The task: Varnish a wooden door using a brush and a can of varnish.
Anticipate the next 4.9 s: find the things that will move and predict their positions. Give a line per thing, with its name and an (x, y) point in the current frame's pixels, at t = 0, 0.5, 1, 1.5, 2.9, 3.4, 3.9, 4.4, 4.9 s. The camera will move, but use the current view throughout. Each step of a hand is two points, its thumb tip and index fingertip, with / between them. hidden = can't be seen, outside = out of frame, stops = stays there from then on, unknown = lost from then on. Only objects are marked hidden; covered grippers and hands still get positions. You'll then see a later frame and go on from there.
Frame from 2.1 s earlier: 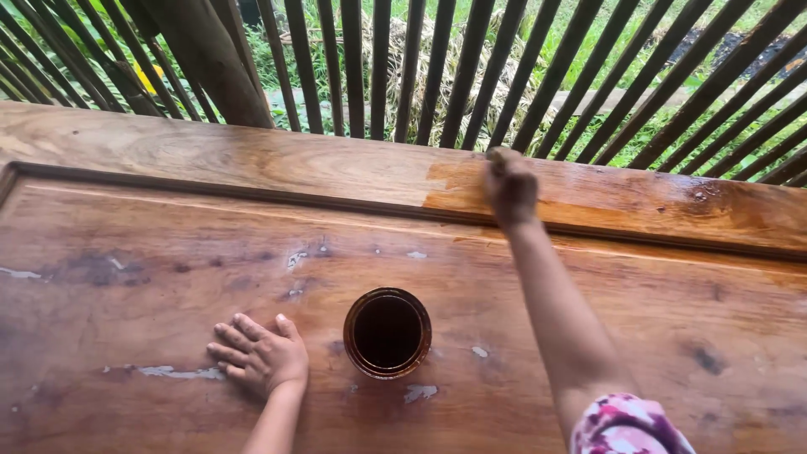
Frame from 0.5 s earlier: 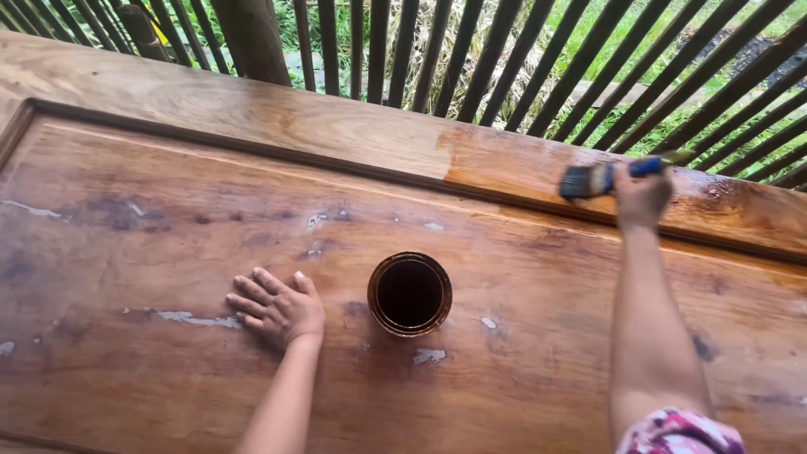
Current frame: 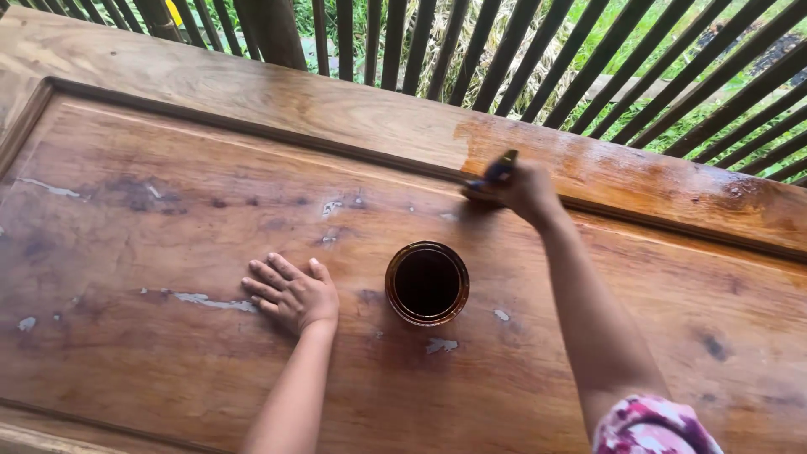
blue and yellow paintbrush: (492, 179) (586, 205) (443, 183) (586, 222) (636, 228) (587, 199) (579, 199) (537, 190) (651, 239)
right hand: (486, 186)/(487, 177) (584, 206)/(589, 195) (442, 187)/(446, 181) (589, 229)/(597, 223) (631, 224)/(639, 230) (585, 191)/(593, 188) (571, 203)/(574, 193) (538, 187)/(544, 179) (678, 232)/(682, 226)

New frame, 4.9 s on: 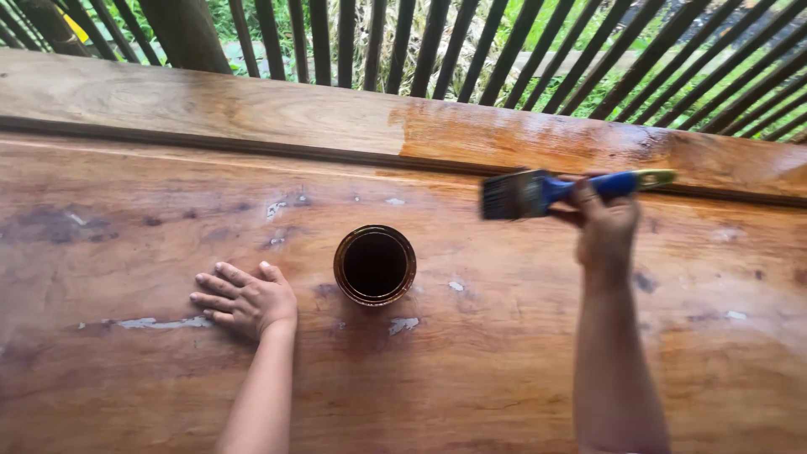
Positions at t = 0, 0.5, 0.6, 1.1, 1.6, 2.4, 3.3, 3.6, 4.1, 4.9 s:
blue and yellow paintbrush: (565, 190) (442, 239) (437, 246) (367, 258) (557, 242) (670, 164) (617, 164) (541, 163) (506, 204) (446, 251)
left hand: (264, 266)/(214, 264) (268, 265)/(218, 261) (271, 263)/(221, 258) (326, 292)/(308, 260) (339, 301)/(321, 266) (318, 301)/(297, 270) (317, 307)/(289, 273) (311, 307)/(289, 272) (321, 297)/(300, 268) (338, 297)/(311, 262)
right hand: (585, 180)/(588, 174) (447, 232)/(450, 222) (442, 238)/(448, 228) (361, 260)/(369, 252) (586, 237)/(593, 234) (678, 151)/(690, 153) (611, 160)/(614, 156) (536, 165)/(542, 158) (517, 194)/(517, 187) (454, 239)/(464, 233)

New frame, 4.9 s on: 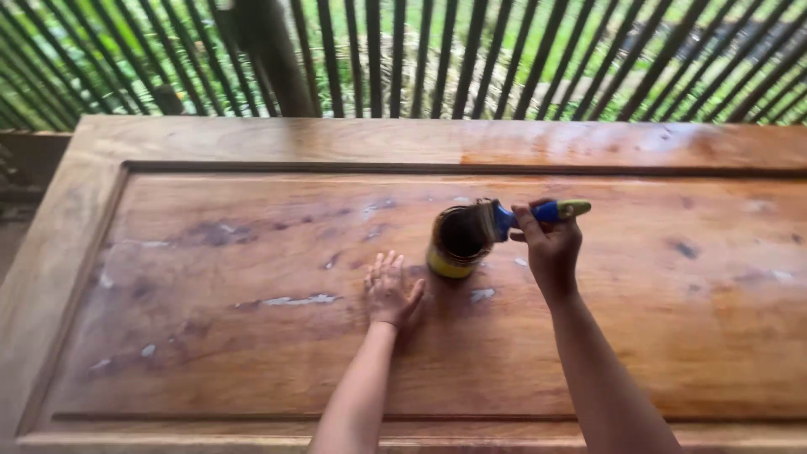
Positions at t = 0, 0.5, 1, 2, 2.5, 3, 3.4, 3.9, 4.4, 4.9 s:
blue and yellow paintbrush: (517, 218) (464, 231) (461, 221) (333, 235) (322, 220) (337, 221) (340, 229) (347, 224) (334, 225) (281, 228)
open yellow varnish can: (458, 242) (458, 242) (449, 238) (340, 242) (324, 247) stops
left hand: (421, 281)/(398, 255) (408, 299)/(388, 267) (324, 315)/(294, 285) (233, 248)/(192, 247) (232, 248)/(190, 248) (220, 237)/(179, 241) stops
right hand: (523, 208)/(529, 204) (454, 238)/(460, 230) (447, 230)/(457, 225) (327, 238)/(333, 232) (321, 223)/(325, 215) (345, 228)/(348, 217) (353, 234)/(359, 227) (363, 230)/(372, 221) (350, 229)/(356, 218) (283, 237)/(283, 225)

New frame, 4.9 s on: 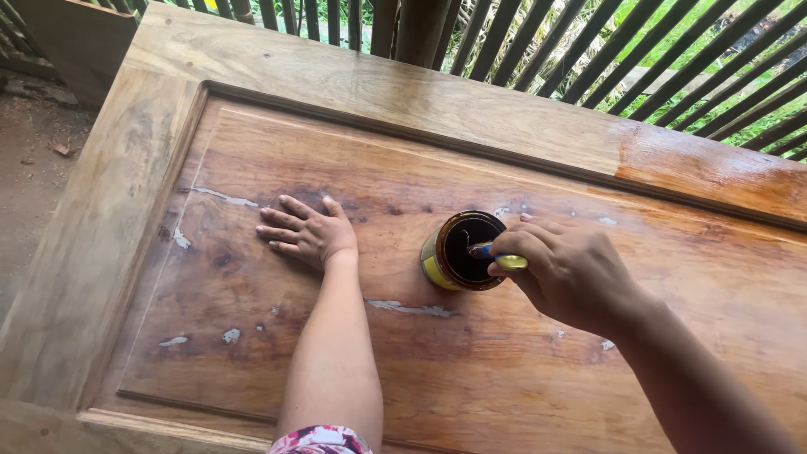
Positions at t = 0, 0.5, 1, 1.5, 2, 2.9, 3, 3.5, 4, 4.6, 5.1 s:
blue and yellow paintbrush: (492, 253) (558, 234) (579, 212) (542, 110) (679, 147) (676, 147) (686, 135) (539, 84) (689, 93) (513, 61) (661, 77)
right hand: (492, 266)/(498, 251) (559, 234)/(574, 217) (606, 207)/(592, 208) (556, 97)/(565, 101) (692, 129)/(700, 137) (686, 132)/(701, 139) (700, 118)/(715, 123) (548, 68)/(558, 73) (692, 79)/(712, 74) (513, 49)/(527, 48) (656, 72)/(666, 70)

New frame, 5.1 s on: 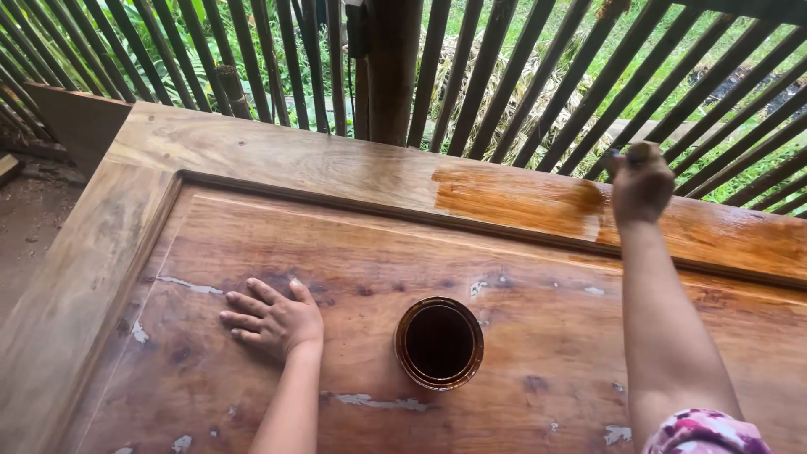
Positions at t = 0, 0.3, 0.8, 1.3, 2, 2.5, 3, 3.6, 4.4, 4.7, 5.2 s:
blue and yellow paintbrush: (627, 158) (468, 161) (562, 183) (595, 169) (603, 220) (607, 244) (556, 256) (665, 272) (487, 240) (676, 259) (551, 246)
right hand: (621, 153)/(630, 151) (470, 153)/(469, 147) (571, 168)/(578, 175) (607, 158)/(617, 161) (600, 210)/(602, 215) (617, 236)/(621, 238) (551, 258)/(559, 254) (676, 277)/(690, 280) (492, 238)/(498, 234) (680, 247)/(691, 244) (545, 236)/(550, 237)

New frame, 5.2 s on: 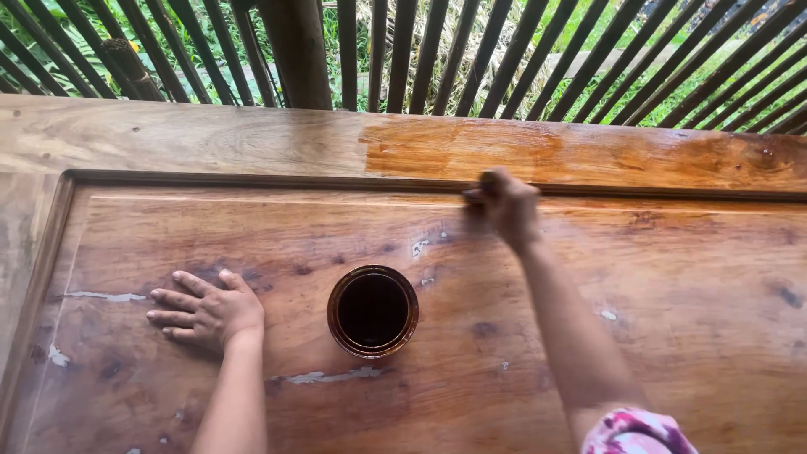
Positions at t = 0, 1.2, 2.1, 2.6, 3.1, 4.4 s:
blue and yellow paintbrush: (484, 190) (548, 202) (691, 158) (431, 113) (638, 130) (466, 186)
right hand: (477, 182)/(483, 181) (544, 206)/(562, 206) (679, 158)/(694, 156) (421, 111)/(428, 102) (656, 119)/(662, 117) (459, 182)/(466, 175)

